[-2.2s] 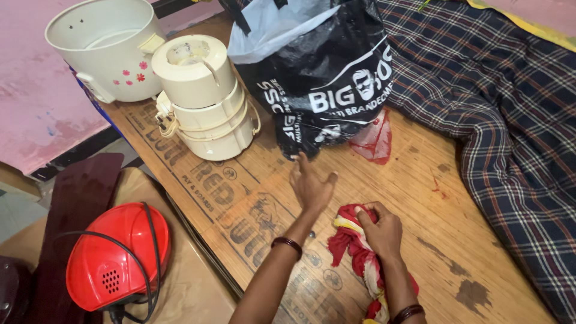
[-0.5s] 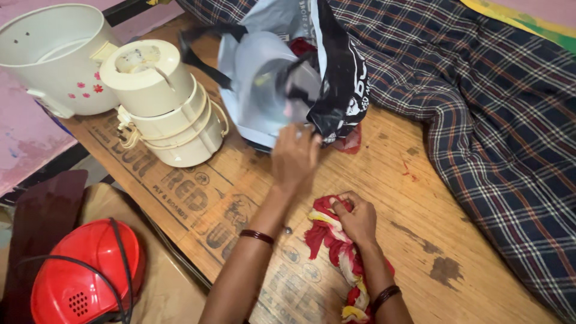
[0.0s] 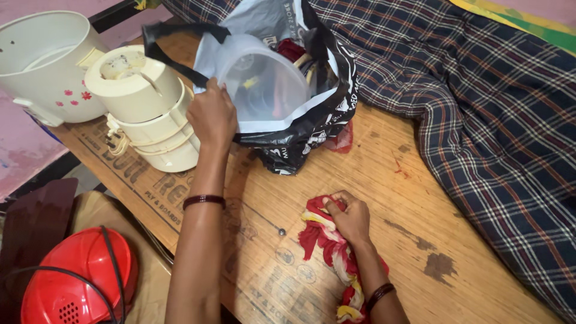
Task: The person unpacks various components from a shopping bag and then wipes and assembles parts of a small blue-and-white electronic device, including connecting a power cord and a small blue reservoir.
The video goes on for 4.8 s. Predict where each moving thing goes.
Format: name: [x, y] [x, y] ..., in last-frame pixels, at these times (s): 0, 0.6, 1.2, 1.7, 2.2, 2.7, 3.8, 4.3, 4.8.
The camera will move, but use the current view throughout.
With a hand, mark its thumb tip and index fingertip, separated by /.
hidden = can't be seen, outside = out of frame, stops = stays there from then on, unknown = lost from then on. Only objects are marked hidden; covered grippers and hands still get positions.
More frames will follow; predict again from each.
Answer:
red and yellow cloth: [340, 252] [341, 260] [352, 269] [355, 257] [348, 254] [352, 255] [360, 264] [353, 265] [362, 272]
translucent plastic steamer cone: [259, 81] [371, 104] [379, 148] [373, 160] [373, 159] [373, 158] [368, 159] [369, 158] [383, 167]
left hand: [224, 85]/[217, 85] [323, 138]/[315, 115] [340, 160]/[337, 136] [339, 178]/[338, 161] [339, 179]/[341, 153] [338, 178]/[340, 159] [334, 163]/[336, 158] [335, 157]/[336, 155] [347, 168]/[342, 154]
right hand: [325, 200]/[331, 201] [329, 202]/[332, 201] [359, 234]/[349, 230] [379, 185]/[384, 173] [348, 191]/[353, 172] [349, 166]/[365, 143] [369, 180]/[366, 164] [331, 189]/[337, 164] [349, 211]/[359, 174]

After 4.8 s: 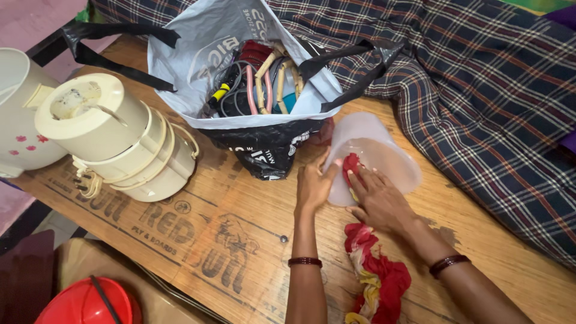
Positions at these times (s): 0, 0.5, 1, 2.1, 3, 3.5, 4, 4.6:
red and yellow cloth: [373, 270] [376, 275] [379, 263] [374, 239] stops
translucent plastic steamer cone: [371, 157] [373, 149] [369, 145] [381, 152] [395, 41] [364, 45] stops
left hand: [336, 166]/[328, 151] [356, 175]/[361, 133] [345, 175]/[365, 135] [345, 155]/[340, 138] [341, 160]/[338, 151] [339, 155]/[337, 145] [337, 157]/[321, 149] [338, 149]/[336, 147]
right hand: [346, 208]/[348, 168] [344, 194]/[342, 174] [368, 161]/[366, 142] [424, 184]/[430, 171] [417, 62]/[432, 46] [380, 92]/[377, 89] [286, 170]/[283, 154] [286, 104]/[278, 96]

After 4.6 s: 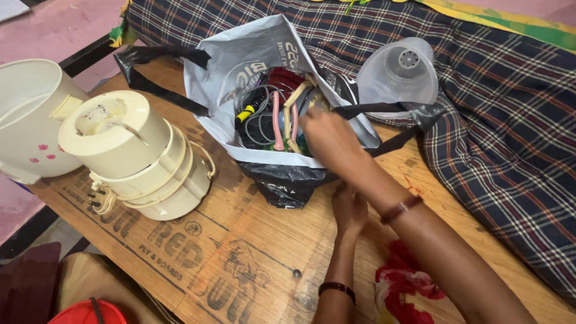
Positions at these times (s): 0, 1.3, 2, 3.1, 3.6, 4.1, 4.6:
black printed shopping bag: [277, 115] [290, 125] [286, 121] [306, 139] [299, 131] [282, 133] [282, 131]
cord with beige tube beads and white plug: [299, 110] [299, 110] [305, 98] [348, 131] [346, 126] [315, 116] [390, 100]
left hand: [365, 183]/[363, 180] [364, 188]/[364, 179] [356, 194]/[352, 187] [364, 189]/[361, 185] [366, 190]/[361, 182] [364, 181]/[356, 162] [368, 186]/[364, 178]
right hand: [317, 135]/[309, 126] [334, 112]/[346, 103] [285, 114]/[319, 80] [344, 142]/[374, 108] [342, 136]/[355, 102] [329, 148]/[326, 112] [411, 113]/[453, 66]

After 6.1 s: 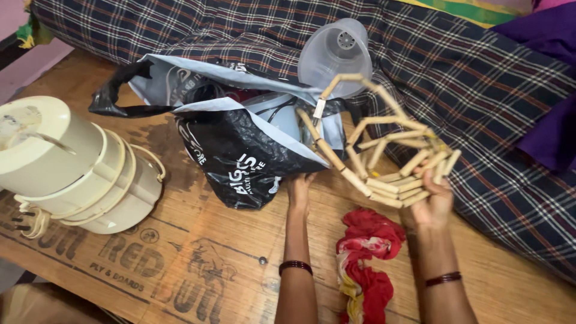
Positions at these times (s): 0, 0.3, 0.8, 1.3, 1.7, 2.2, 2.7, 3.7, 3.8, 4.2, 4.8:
cord with beige tube beads and white plug: [383, 148] [373, 161] [368, 165] [370, 160] [367, 164] [359, 147] [368, 166] [365, 177] stops
blue and white steamer jug: [277, 117] [277, 117] [277, 117] [277, 117] [277, 117] [277, 117] [277, 117] [277, 115] [279, 119] [286, 117] [380, 129]
black power cord: hidden hidden hidden hidden hidden hidden hidden hidden hidden [298, 112] [299, 124]
left hand: [304, 164]/[304, 157] [302, 170]/[304, 156] [290, 169]/[291, 155] [281, 170]/[284, 155] [275, 171]/[280, 155] stops
right hand: [426, 171]/[427, 160] [398, 177]/[398, 168] [403, 181]/[420, 189] [303, 139]/[308, 113] [314, 151]/[320, 133] [389, 147]/[398, 128] [397, 156]/[401, 145] [303, 131]/[297, 122] [304, 130]/[301, 120] [321, 124]/[319, 109] [405, 157]/[404, 150]

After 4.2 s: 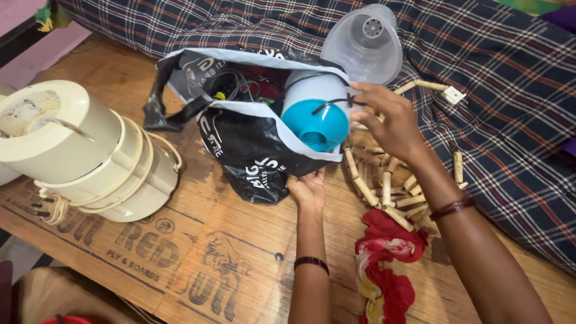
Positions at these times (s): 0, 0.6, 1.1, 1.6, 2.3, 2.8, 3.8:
black printed shopping bag: [254, 121] [257, 121] [259, 122] [253, 122] [282, 128] [282, 128] [269, 120]
blue and white steamer jug: [317, 108] [417, 123] [425, 150] [426, 149] [441, 147] [445, 149] [438, 146]
black power cord: [329, 103] [327, 116] [364, 173] [361, 171] [371, 175] [378, 172] [365, 211]
left hand: [295, 165]/[298, 150] [296, 165]/[299, 151] [297, 164]/[300, 151] [310, 165]/[325, 162] [341, 115]/[324, 94] [452, 209]/[439, 211] [313, 149]/[310, 140]
right hand: [353, 116]/[352, 100] [443, 155]/[443, 147] [441, 188]/[430, 184] [440, 186]/[429, 179] [447, 183]/[434, 181] [454, 186]/[432, 186] [416, 186]/[433, 185]

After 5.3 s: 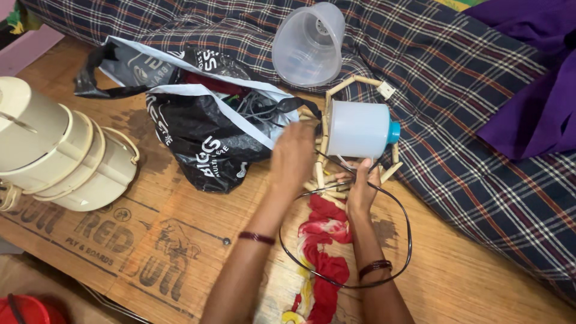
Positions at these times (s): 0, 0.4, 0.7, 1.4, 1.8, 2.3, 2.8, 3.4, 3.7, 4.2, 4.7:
black printed shopping bag: [209, 115] [209, 115] [209, 115] [205, 109] [201, 107] [209, 110] stops
left hand: [304, 143]/[308, 131] [327, 142]/[327, 133] [410, 190]/[408, 182] [283, 128]/[270, 105] [254, 101]/[257, 103] [377, 169]/[379, 168] [331, 167]/[340, 163] [335, 155]/[338, 146] [387, 204]/[392, 197] [320, 151]/[326, 138] [319, 149]/[320, 138]
right hand: [369, 160]/[359, 159] [373, 161]/[361, 160] [362, 167]/[356, 160] [372, 159]/[361, 161] [370, 160]/[359, 161] [371, 163]/[363, 161] [354, 167]/[361, 162] [358, 168]/[365, 163] [367, 175]/[361, 168] [358, 174]/[357, 160] [361, 168]/[362, 163]

